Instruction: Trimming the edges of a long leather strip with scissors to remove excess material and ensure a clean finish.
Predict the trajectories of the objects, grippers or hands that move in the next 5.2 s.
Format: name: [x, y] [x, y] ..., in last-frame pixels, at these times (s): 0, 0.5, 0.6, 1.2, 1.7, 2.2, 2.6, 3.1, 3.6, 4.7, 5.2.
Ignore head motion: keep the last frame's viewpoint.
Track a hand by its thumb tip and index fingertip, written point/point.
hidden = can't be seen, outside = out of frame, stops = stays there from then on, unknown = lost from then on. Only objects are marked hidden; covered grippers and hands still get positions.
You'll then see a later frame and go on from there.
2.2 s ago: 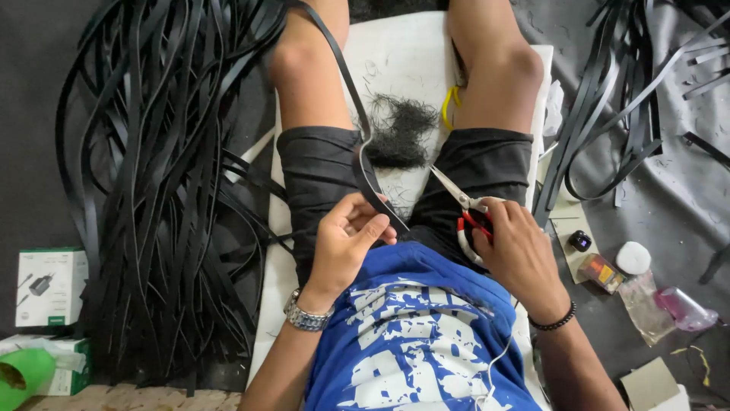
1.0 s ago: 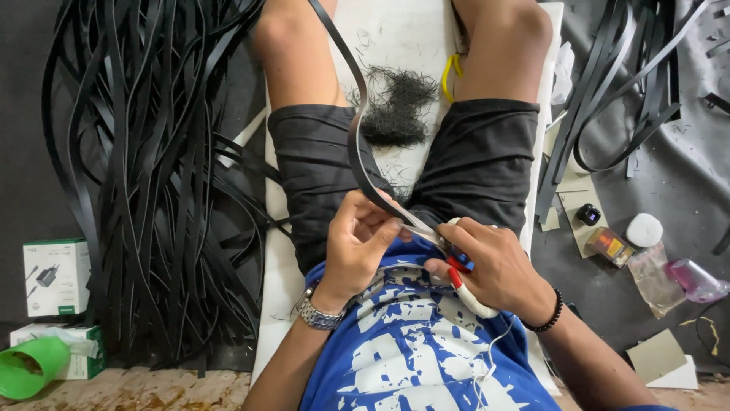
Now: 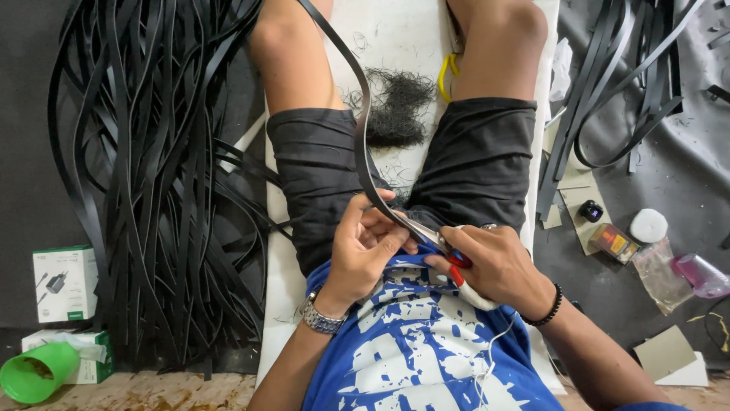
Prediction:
long black leather strip: [366, 103] [368, 119] [358, 122] [338, 131] [340, 136] [354, 141] [350, 144] [338, 146] [328, 151] [348, 159] [354, 161]
scissors with red and white handles: [446, 249] [452, 242] [450, 244] [448, 253] [447, 252] [447, 251] [467, 241] [475, 232] [472, 243] [449, 251] [448, 248]
left hand: [407, 231]/[394, 194] [412, 231]/[400, 187] [390, 214]/[376, 171] [398, 223]/[370, 176] [398, 225]/[372, 180] [412, 235]/[389, 189] [412, 233]/[387, 187] [368, 192]/[351, 160] [365, 194]/[345, 158] [396, 215]/[381, 191] [401, 219]/[386, 195]
right hand: [431, 262]/[439, 241] [434, 248]/[430, 240] [432, 250]/[430, 241] [437, 259]/[435, 239] [440, 263]/[438, 246] [446, 255]/[437, 244] [449, 250]/[443, 248] [457, 243]/[457, 248] [461, 254]/[460, 249] [441, 260]/[441, 248] [439, 255]/[442, 241]

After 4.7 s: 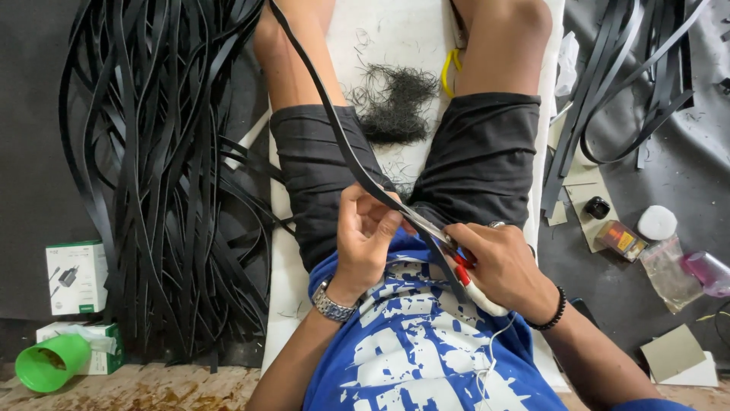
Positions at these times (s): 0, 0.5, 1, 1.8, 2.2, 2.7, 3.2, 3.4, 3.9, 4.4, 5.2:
long black leather strip: [348, 155] [354, 158] [357, 161] [371, 165] [349, 170] [358, 175] [360, 178] [358, 180] [396, 177] [361, 185] [377, 185]
scissors with red and white handles: [451, 248] [449, 244] [449, 242] [458, 239] [473, 244] [447, 241] [445, 238] [446, 232] [460, 229] [473, 245] [451, 241]
left hand: [396, 212]/[381, 188] [402, 215]/[387, 192] [405, 221]/[391, 198] [399, 208]/[390, 184] [377, 196]/[363, 179] [397, 212]/[385, 196] [401, 216]/[387, 199] [395, 212]/[382, 195] [423, 215]/[412, 194] [383, 200]/[371, 187] [413, 223]/[398, 200]
right hand: [442, 256]/[443, 244] [440, 251]/[443, 238] [440, 248]/[443, 237] [444, 247]/[443, 246] [459, 256]/[461, 242] [436, 246]/[444, 241] [434, 242]/[441, 236] [433, 238]/[440, 232] [440, 234]/[439, 228] [459, 254]/[466, 236] [444, 248]/[448, 238]

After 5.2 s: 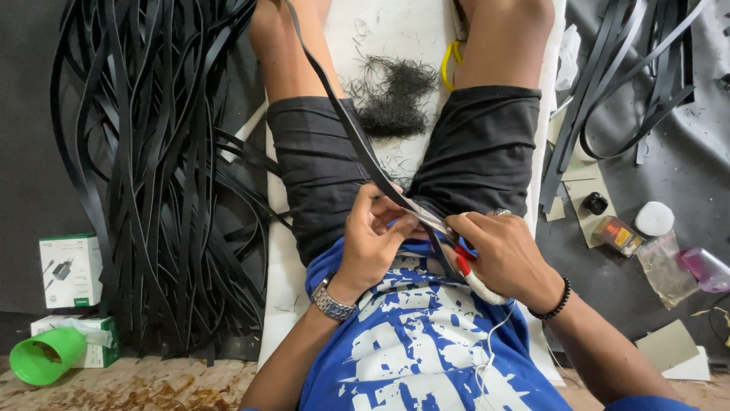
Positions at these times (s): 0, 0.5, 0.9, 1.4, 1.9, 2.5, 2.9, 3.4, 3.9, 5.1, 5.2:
left hand: [415, 218]/[400, 195] [415, 219]/[401, 192] [418, 223]/[404, 197] [412, 214]/[399, 186] [381, 188]/[365, 164] [400, 208]/[385, 185] [407, 215]/[394, 188] [415, 221]/[402, 190] [416, 220]/[403, 185] [403, 212]/[388, 186] [406, 214]/[391, 187]

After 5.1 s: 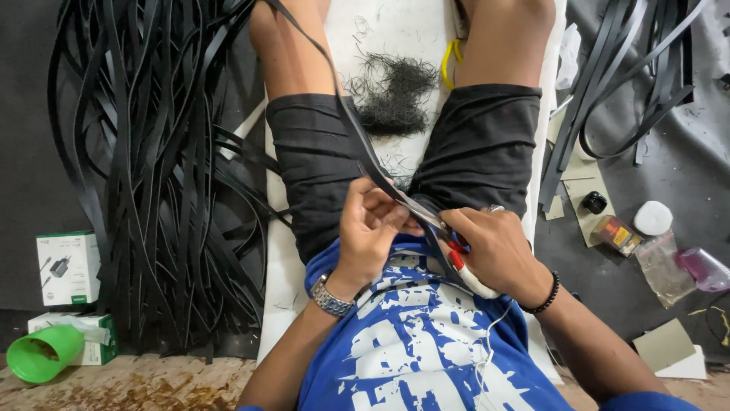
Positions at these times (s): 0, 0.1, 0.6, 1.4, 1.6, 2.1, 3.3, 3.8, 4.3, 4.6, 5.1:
long black leather strip: [382, 182] [384, 182] [384, 184] [382, 183] [382, 183] [382, 183] [383, 184] [386, 184] [411, 183] [394, 188] [386, 186]
scissors with red and white handles: [446, 231] [447, 230] [448, 236] [446, 231] [447, 233] [445, 234] [446, 230] [468, 226] [467, 230] [479, 217] [448, 231]
left hand: [404, 210]/[389, 184] [407, 212]/[392, 184] [381, 189]/[372, 167] [402, 203]/[389, 192] [404, 205]/[391, 192] [384, 194]/[374, 177] [405, 209]/[394, 196] [360, 175]/[347, 164] [412, 195]/[406, 178] [386, 188]/[380, 173] [396, 197]/[386, 186]
right hand: [435, 238]/[444, 229] [435, 237]/[446, 230] [437, 241]/[444, 234] [436, 238]/[447, 232] [440, 242]/[447, 231] [431, 241]/[439, 234] [438, 238]/[448, 232] [449, 233]/[451, 229] [450, 236]/[448, 225] [465, 225]/[469, 215] [439, 235]/[451, 232]

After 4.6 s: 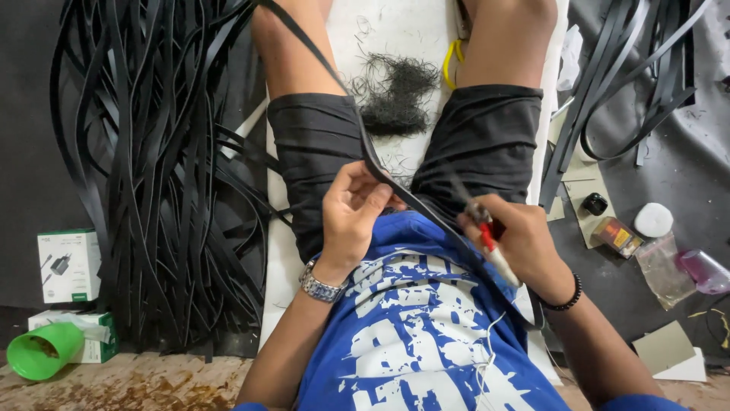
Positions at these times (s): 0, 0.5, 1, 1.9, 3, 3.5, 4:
scissors with red and white handles: [479, 217] [448, 230] [445, 228] [472, 213] [446, 229] [464, 223] [448, 232]
left hand: [387, 187]/[380, 172] [396, 196]/[387, 185] [403, 203]/[396, 192] [382, 189]/[376, 172] [408, 207]/[400, 194] [381, 189]/[376, 174] [399, 198]/[383, 188]
right hand: [465, 225]/[469, 215] [440, 234]/[452, 231] [440, 233]/[445, 229] [455, 219]/[454, 214] [441, 228]/[441, 224] [435, 228]/[441, 235] [435, 235]/[446, 233]

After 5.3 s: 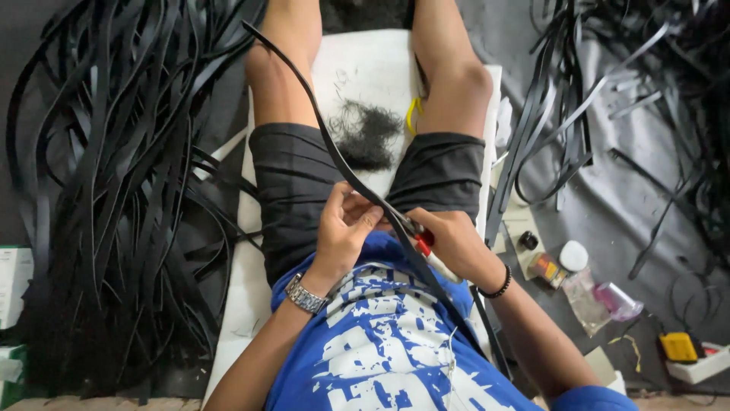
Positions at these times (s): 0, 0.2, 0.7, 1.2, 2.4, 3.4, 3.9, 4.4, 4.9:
long black leather strip: [383, 208] [379, 205] [384, 208] [379, 208] [381, 214] [382, 218] [381, 222] stops
scissors with red and white handles: [415, 232] [416, 231] [421, 234] [433, 237] [416, 241] [437, 252] [419, 252] [417, 248] [414, 246]
left hand: [380, 209]/[368, 194] [381, 212]/[368, 197] [385, 217]/[376, 200] [359, 198]/[351, 185] [382, 219]/[374, 208] [354, 201]/[348, 193] [375, 221]/[368, 217] [378, 225]/[372, 219] [380, 225]/[374, 220]
right hand: [413, 237]/[412, 227] [408, 240]/[410, 229] [402, 249]/[403, 238] [420, 248]/[425, 228] [412, 244]/[419, 241] [423, 262]/[423, 247] [412, 259]/[415, 252] [407, 253]/[413, 247] [407, 249]/[409, 249]

